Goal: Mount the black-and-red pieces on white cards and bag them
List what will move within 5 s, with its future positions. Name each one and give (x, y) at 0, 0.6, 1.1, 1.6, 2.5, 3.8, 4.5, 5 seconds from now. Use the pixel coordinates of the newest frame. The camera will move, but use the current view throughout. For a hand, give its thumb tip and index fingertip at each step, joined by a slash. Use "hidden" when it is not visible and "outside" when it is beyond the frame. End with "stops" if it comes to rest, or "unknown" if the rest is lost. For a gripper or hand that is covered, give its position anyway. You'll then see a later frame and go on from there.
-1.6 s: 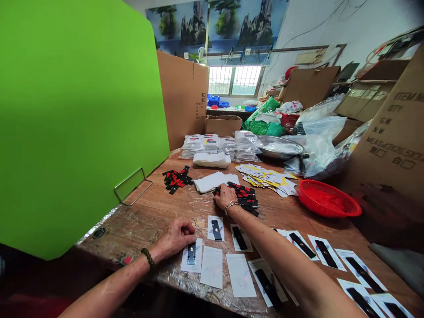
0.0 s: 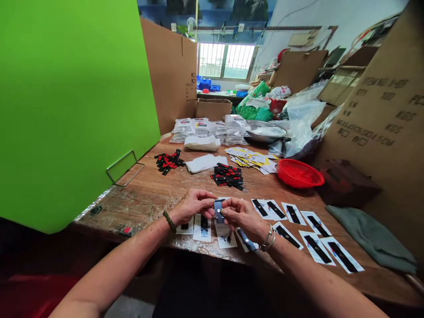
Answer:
black strip: (219, 211) (224, 222) stops
pile of black-and-red pieces: (228, 176) (228, 176) (224, 169) (217, 172) (217, 174) (229, 174) stops
left hand: (220, 201)/(217, 198) (213, 181)/(216, 180) (213, 178)/(218, 176) (194, 170)/(194, 162) (202, 169)/(201, 165) (200, 164)/(202, 161) stops
right hand: (219, 207)/(221, 208) (233, 202)/(230, 201) (236, 171)/(232, 170) (222, 164)/(219, 162) (219, 178)/(217, 172) unknown

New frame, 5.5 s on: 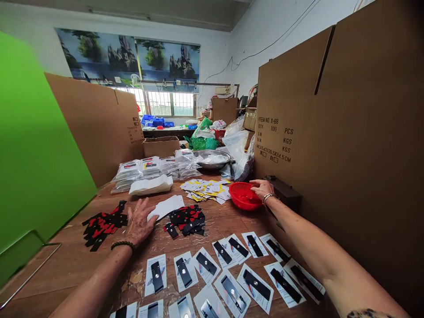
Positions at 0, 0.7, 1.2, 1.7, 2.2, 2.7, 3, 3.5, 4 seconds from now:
handful of red pieces: (254, 188) (223, 204) (189, 285) outside outside outside outside outside outside
small red piece: hidden hidden hidden hidden (162, 292) (163, 281) stops
left hand: (155, 215)/(156, 209) (202, 202)/(210, 207) (182, 259)/(193, 261) outside outside outside outside outside outside
right hand: (252, 190)/(249, 184) (226, 199)/(224, 192) (189, 271)/(195, 271) outside (162, 284)/(164, 284) outside outside outside outside

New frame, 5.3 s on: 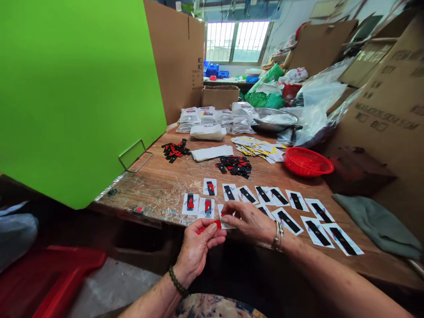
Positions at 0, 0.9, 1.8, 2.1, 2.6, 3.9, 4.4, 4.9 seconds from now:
handful of red pieces: (213, 226) (222, 212) (224, 216) (228, 213) (229, 212) hidden (228, 229) (239, 211)
left hand: (220, 224)/(217, 224) (221, 212)/(220, 205) (234, 214)/(231, 211) (233, 212)/(229, 208) (232, 215)/(229, 209) (232, 219)/(230, 213) (227, 202)/(238, 201) (238, 209)/(241, 208)
right hand: (222, 217)/(223, 219) (230, 186)/(228, 188) (249, 187)/(248, 190) (247, 187)/(243, 191) (242, 190)/(241, 187) (248, 212)/(249, 215) (237, 226)/(232, 222) (243, 213)/(244, 218)

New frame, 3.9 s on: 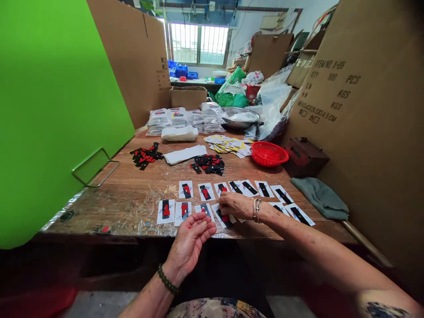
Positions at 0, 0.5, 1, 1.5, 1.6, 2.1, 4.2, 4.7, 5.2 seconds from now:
handful of red pieces: hidden (204, 234) (213, 214) (208, 213) (209, 212) (223, 219) hidden hidden hidden
small red piece: hidden hidden hidden (232, 205) (241, 202) (239, 207) (236, 204) stops
left hand: (207, 223)/(205, 217) (200, 207)/(212, 203) (211, 212)/(214, 210) (217, 214)/(212, 215) (220, 215)/(214, 216) (232, 222)/(220, 219) unknown
right hand: (224, 211)/(225, 214) (211, 229)/(207, 226) (217, 215)/(218, 220) (232, 205)/(232, 207) (239, 201)/(241, 205) (237, 207)/(238, 208) (264, 154)/(263, 150) (269, 148)/(266, 146) (256, 149)/(254, 148)

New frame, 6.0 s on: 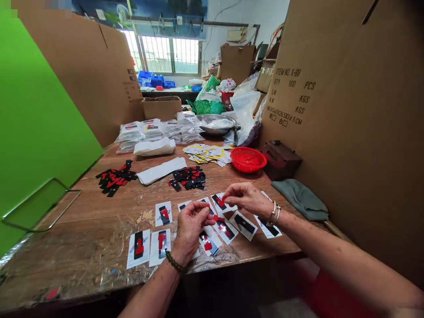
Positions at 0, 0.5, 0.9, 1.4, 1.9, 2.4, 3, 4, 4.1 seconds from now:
small red piece: (223, 201) (234, 197) hidden hidden hidden (229, 198) stops
left hand: (213, 208)/(208, 207) (202, 218)/(198, 216) (201, 227)/(203, 224) (224, 240)/(229, 237) (225, 242)/(227, 239) (226, 241)/(229, 236) (208, 218)/(217, 217) (208, 201)/(212, 199) (217, 189)/(216, 184)
right hand: (224, 202)/(225, 202) (236, 197)/(236, 199) (226, 212)/(225, 213) (219, 215)/(217, 217) (218, 217)/(217, 218) (238, 215)/(240, 212) (248, 185)/(245, 185) (247, 150)/(248, 151) (243, 150)/(247, 152)

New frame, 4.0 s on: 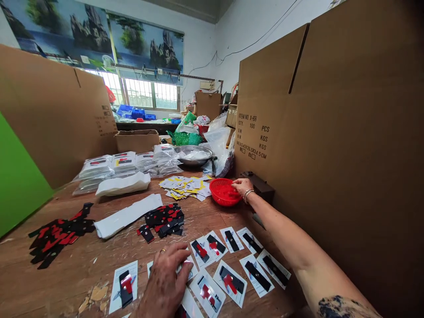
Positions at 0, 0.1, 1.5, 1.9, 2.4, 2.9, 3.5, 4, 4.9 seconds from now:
small red piece: hidden hidden hidden hidden hidden (251, 259) (257, 271) stops
left hand: (189, 260)/(194, 255) (198, 242)/(197, 233) (216, 245)/(210, 240) (223, 251)/(217, 241) (226, 252)/(221, 245) (228, 258)/(224, 246) (205, 267)/(200, 254) (189, 272)/(188, 262) (188, 284)/(185, 268)
right hand: (227, 185)/(229, 186) (224, 187)/(228, 189) (230, 239)/(237, 245) (242, 234)/(240, 239) (249, 236)/(245, 237) (250, 261)/(251, 258) (238, 199)/(235, 199) (225, 195)/(226, 193) (240, 199)/(236, 196)

